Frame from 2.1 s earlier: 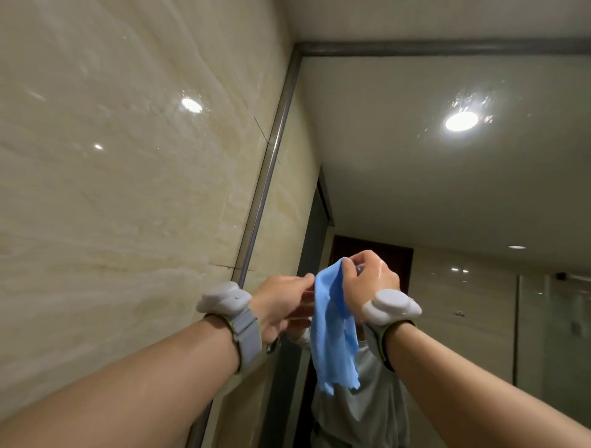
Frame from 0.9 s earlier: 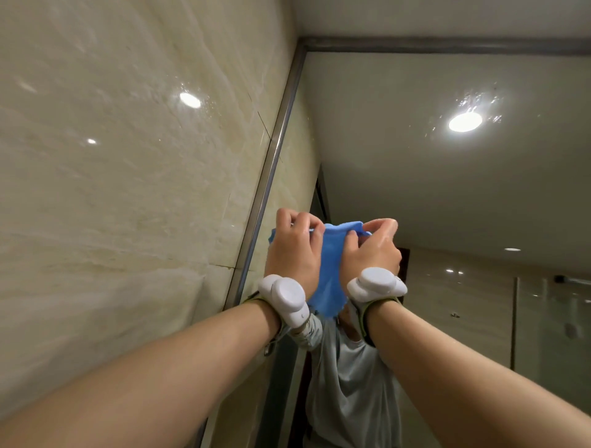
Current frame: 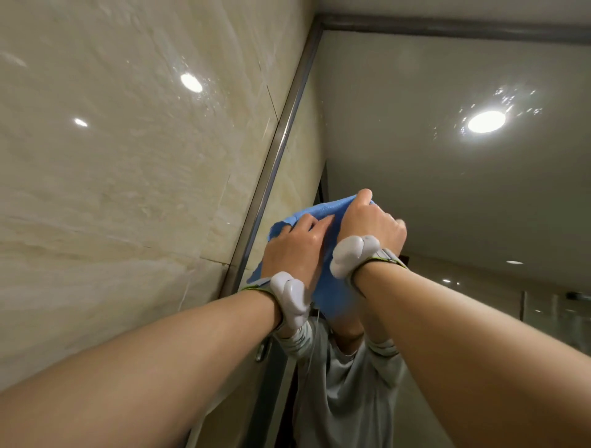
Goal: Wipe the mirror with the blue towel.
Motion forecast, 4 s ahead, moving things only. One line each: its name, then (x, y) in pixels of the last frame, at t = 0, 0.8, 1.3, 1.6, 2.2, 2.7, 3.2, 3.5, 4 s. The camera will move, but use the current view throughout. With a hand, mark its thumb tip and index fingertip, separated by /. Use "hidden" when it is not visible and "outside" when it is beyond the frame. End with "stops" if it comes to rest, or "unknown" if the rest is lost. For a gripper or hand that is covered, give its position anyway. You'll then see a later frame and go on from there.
blue towel: (329, 248) (336, 246) (344, 236) (343, 253) (343, 234) (334, 223) (325, 240) (320, 261) (347, 254)
left hand: (325, 240)/(329, 215) (337, 226)/(330, 212) (335, 231)/(332, 200) (329, 245)/(329, 218) (338, 224)/(338, 194) (330, 213)/(329, 183) (319, 231)/(318, 200) (313, 251)/(312, 218) (343, 244)/(340, 212)
right hand: (360, 218)/(361, 208) (356, 230)/(370, 217) (348, 238)/(373, 208) (346, 257)/(368, 223) (350, 228)/(370, 199) (341, 218)/(361, 188) (329, 235)/(350, 204) (324, 257)/(344, 226) (354, 249)/(373, 219)

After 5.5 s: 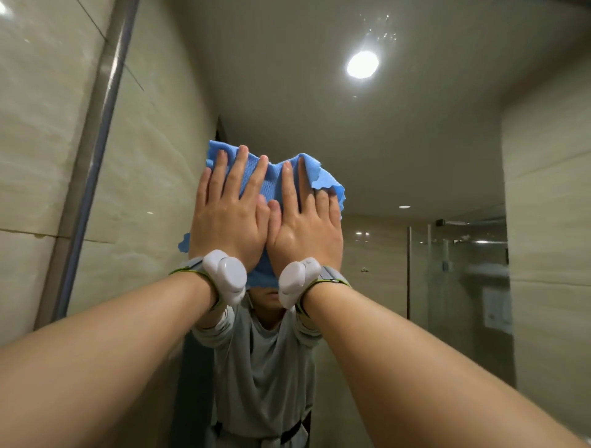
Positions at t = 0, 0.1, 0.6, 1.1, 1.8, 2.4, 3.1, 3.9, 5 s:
blue towel: (268, 208) (274, 216) (299, 207) (347, 175) (367, 183) (390, 218) (419, 204) (430, 208) (460, 258)
left hand: (261, 196)/(257, 156) (264, 204)/(260, 163) (292, 193)/(289, 157) (343, 162)/(337, 127) (365, 170)/(358, 134) (388, 207)/(378, 170) (418, 192)/(410, 155) (434, 197)/(421, 159) (464, 246)/(452, 207)
right hand: (273, 203)/(294, 168) (279, 211)/(298, 177) (307, 200)/(323, 165) (355, 169)/(369, 135) (377, 176)/(392, 142) (397, 214)/(413, 180) (431, 197)/(438, 161) (439, 204)/(452, 170) (467, 257)/(484, 225)

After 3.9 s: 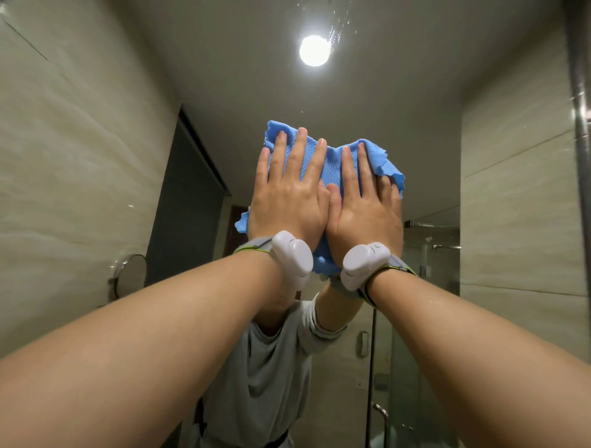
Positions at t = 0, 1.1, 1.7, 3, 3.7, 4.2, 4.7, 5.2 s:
blue towel: (327, 192) (355, 247) (410, 211) (510, 251) (517, 318) (473, 313) (364, 261) (361, 267)
left hand: (324, 178)/(317, 137) (355, 234)/(350, 191) (411, 198)/(407, 158) (516, 241)/(509, 200) (519, 310)/(516, 266) (471, 305)/(468, 267) (349, 254)/(356, 210) (349, 257)/(352, 214)
right hand: (335, 187)/(353, 151) (365, 247)/(387, 212) (422, 208)/(441, 175) (521, 251)/(539, 218) (525, 319)/(549, 290) (484, 309)/(511, 280) (371, 260)/(400, 223) (367, 265)/(394, 228)

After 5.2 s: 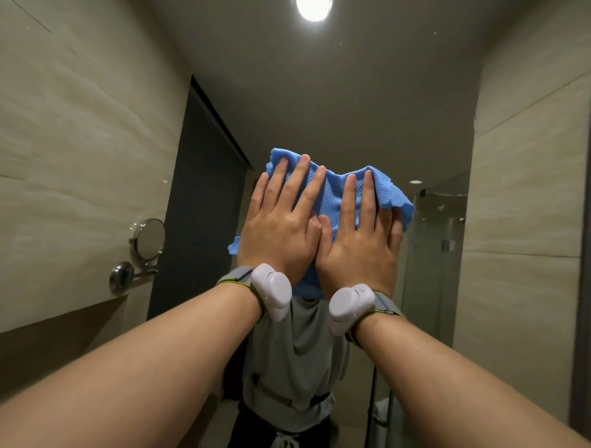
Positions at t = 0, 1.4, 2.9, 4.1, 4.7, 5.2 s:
blue towel: (323, 220) (244, 247) (117, 231) (24, 240) (12, 289) (23, 336)
left hand: (311, 210)/(314, 167) (233, 240)/(235, 197) (107, 223)/(108, 182) (9, 233)/(11, 193) outside (9, 322)/(8, 284)
right hand: (328, 218)/(359, 181) (248, 246)/(281, 206) (119, 227)/(149, 190) (20, 234)/(44, 190) (7, 288)/(30, 242) (35, 337)/(57, 291)

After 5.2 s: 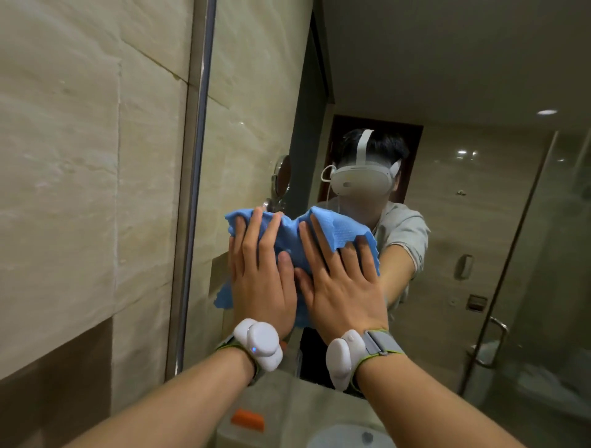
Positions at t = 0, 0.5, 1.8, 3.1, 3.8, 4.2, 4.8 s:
blue towel: (295, 264) (427, 240) (447, 320) outside outside outside outside
left hand: (280, 250)/(275, 214) (419, 228)/(429, 182) (437, 315)/(437, 269) outside outside outside outside
right hand: (303, 266)/(313, 223) (431, 247)/(459, 202) (448, 330)/(474, 284) outside outside outside outside

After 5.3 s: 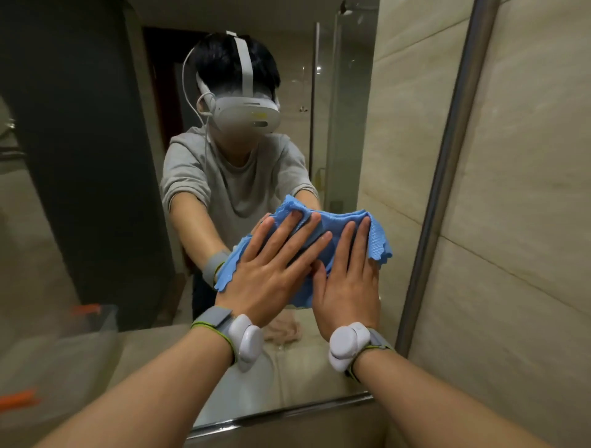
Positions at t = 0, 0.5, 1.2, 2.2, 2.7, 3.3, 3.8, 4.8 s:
blue towel: (308, 253) (243, 292) (102, 233) (65, 240) (25, 290) outside outside outside
left hand: (304, 259)/(319, 227) (228, 305)/(235, 271) (100, 253)/(71, 194) (61, 260)/(34, 210) (28, 318)/outside outside outside outside
right hand: (319, 259)/(357, 226) (248, 301)/(275, 257) (96, 233)/(119, 172) (65, 243)/(69, 185) (29, 291)/(26, 233) outside outside outside

